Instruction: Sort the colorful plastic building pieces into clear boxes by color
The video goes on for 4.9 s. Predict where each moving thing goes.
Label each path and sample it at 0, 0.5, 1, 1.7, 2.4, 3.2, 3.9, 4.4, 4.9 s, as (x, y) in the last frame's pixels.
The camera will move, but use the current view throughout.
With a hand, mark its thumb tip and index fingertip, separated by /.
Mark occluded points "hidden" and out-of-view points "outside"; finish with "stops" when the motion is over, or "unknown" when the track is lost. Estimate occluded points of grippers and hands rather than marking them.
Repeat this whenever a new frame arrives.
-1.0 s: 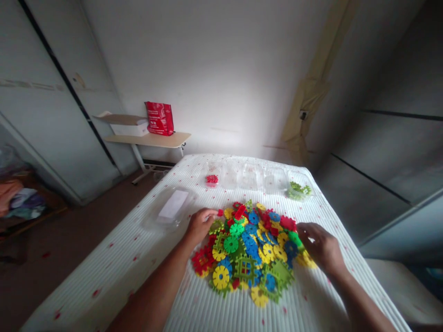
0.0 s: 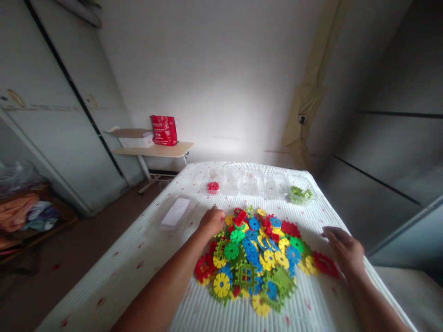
red toothed building piece: (240, 218) (241, 217) (221, 190) (214, 185) (214, 185) (214, 185) hidden hidden hidden
small red building piece: hidden hidden (238, 213) (238, 213) (242, 219) (234, 212) (214, 181) hidden hidden
left hand: (219, 221)/(225, 220) (240, 212)/(236, 217) (223, 195)/(220, 199) (237, 208)/(238, 202) (237, 215)/(243, 216) (232, 213)/(231, 214) (212, 180)/(212, 174) (262, 222)/(271, 215) (265, 226)/(276, 220)
right hand: (326, 230)/(323, 231) (323, 231)/(321, 232) (319, 232)/(317, 231) (318, 231)/(316, 231) stops

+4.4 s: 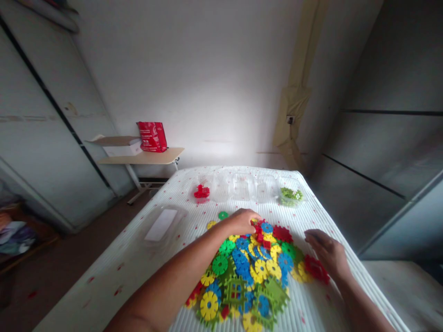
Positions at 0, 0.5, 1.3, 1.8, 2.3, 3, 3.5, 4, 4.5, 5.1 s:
flat red toothed piece: hidden hidden hidden hidden hidden (244, 226) (239, 225) (213, 204) (202, 189) (202, 188)
red square frame piece: hidden hidden (243, 218) (237, 213) (232, 208) stops
left hand: (253, 230)/(261, 221) (256, 233)/(267, 225) (236, 221)/(242, 206) (237, 226)/(247, 221) (239, 223)/(244, 224) (238, 228)/(242, 227) (233, 228)/(236, 228) (209, 204)/(212, 202) (194, 184)/(196, 183) (210, 191)/(214, 190)

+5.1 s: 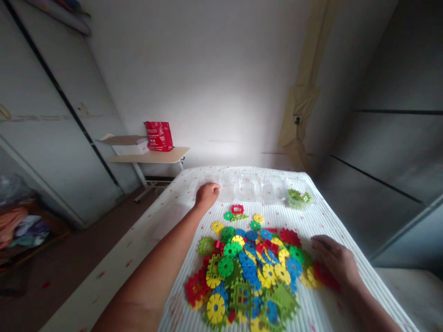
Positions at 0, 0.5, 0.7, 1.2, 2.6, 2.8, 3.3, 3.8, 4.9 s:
red square frame piece: (237, 209) (239, 209) (239, 212) (209, 186) (210, 188) hidden hidden hidden hidden
small red connector block: hidden (267, 244) (267, 244) (267, 244) (267, 244) (274, 246) (271, 242) (207, 185) hidden
left hand: (216, 191)/(220, 190) (236, 214)/(238, 214) (235, 218)/(235, 217) (209, 192)/(207, 189) (269, 227)/(275, 226) (269, 242)/(279, 244) (269, 245)/(277, 247) (208, 189)/(211, 184) (242, 242)/(244, 241)

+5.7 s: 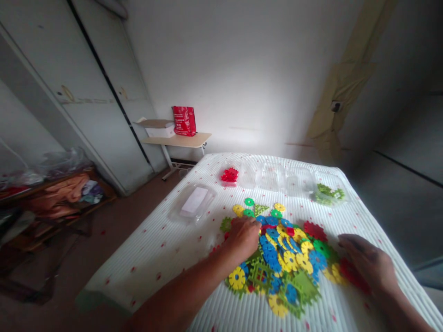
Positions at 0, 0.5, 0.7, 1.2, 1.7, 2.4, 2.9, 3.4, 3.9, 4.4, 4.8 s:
solid red square tile: (315, 231) (315, 231) (315, 231) (304, 221) (276, 218) (254, 220) stops
red window tile: (354, 276) (354, 276) (349, 270) (322, 254) (324, 255) (326, 257) (318, 244) (286, 231) (257, 218) hidden hidden
pile of colorful building pieces: (273, 256) (273, 256) (273, 256) (269, 252) (269, 252) (271, 257) (270, 255) (271, 254) (265, 253) (270, 251) (270, 251)
right hand: (342, 241)/(340, 240) (342, 240)/(341, 240) (339, 237)/(336, 236) (309, 221)/(311, 217) (283, 220)/(282, 217) (322, 238)/(319, 231) (314, 252)/(309, 237) unknown

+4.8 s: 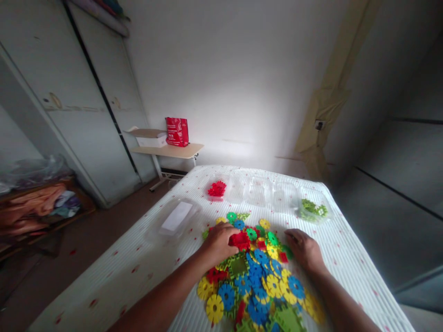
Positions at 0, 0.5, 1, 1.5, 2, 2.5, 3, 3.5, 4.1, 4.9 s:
solid red square tile: (239, 241) (214, 189) (217, 188) (217, 188) hidden hidden hidden hidden hidden hidden
left hand: (236, 248)/(241, 235) (213, 197)/(213, 188) (221, 207)/(225, 204) (223, 228)/(227, 227) stops
right hand: (288, 235)/(284, 235) (288, 235)/(284, 235) (288, 235)/(284, 234) (279, 240)/(273, 233) (286, 259)/(282, 259) (267, 246)/(260, 237) (263, 247)/(257, 240) (263, 248)/(260, 249) (274, 244)/(268, 238) (285, 243)/(279, 227)

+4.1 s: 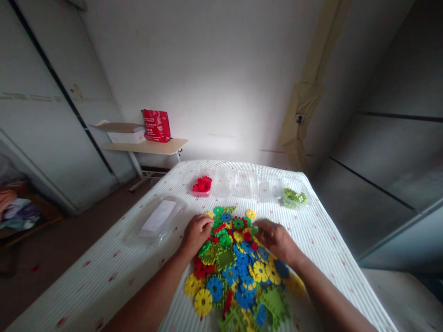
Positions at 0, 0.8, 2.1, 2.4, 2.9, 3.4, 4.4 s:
green snowflake disc: (266, 225) (266, 225) hidden (273, 239) (273, 239) hidden hidden
olive green square tile: hidden hidden (275, 304) (276, 305) (273, 294) (281, 240) (285, 237)
pile of colorful building pieces: (240, 265) (240, 265) (246, 271) (242, 267) (236, 258) (238, 250) (238, 251)
left hand: (209, 223)/(214, 223) (210, 223)/(215, 223) (226, 267)/(230, 244) (232, 311)/(239, 270) (244, 319)/(262, 308) (245, 276)/(254, 260) (225, 266)/(233, 261)
right hand: (259, 233)/(253, 228) (269, 231)/(264, 217) (276, 236)/(267, 216) (290, 293)/(270, 258) (283, 304)/(266, 276) (281, 251)/(277, 231) (290, 248)/(285, 226)

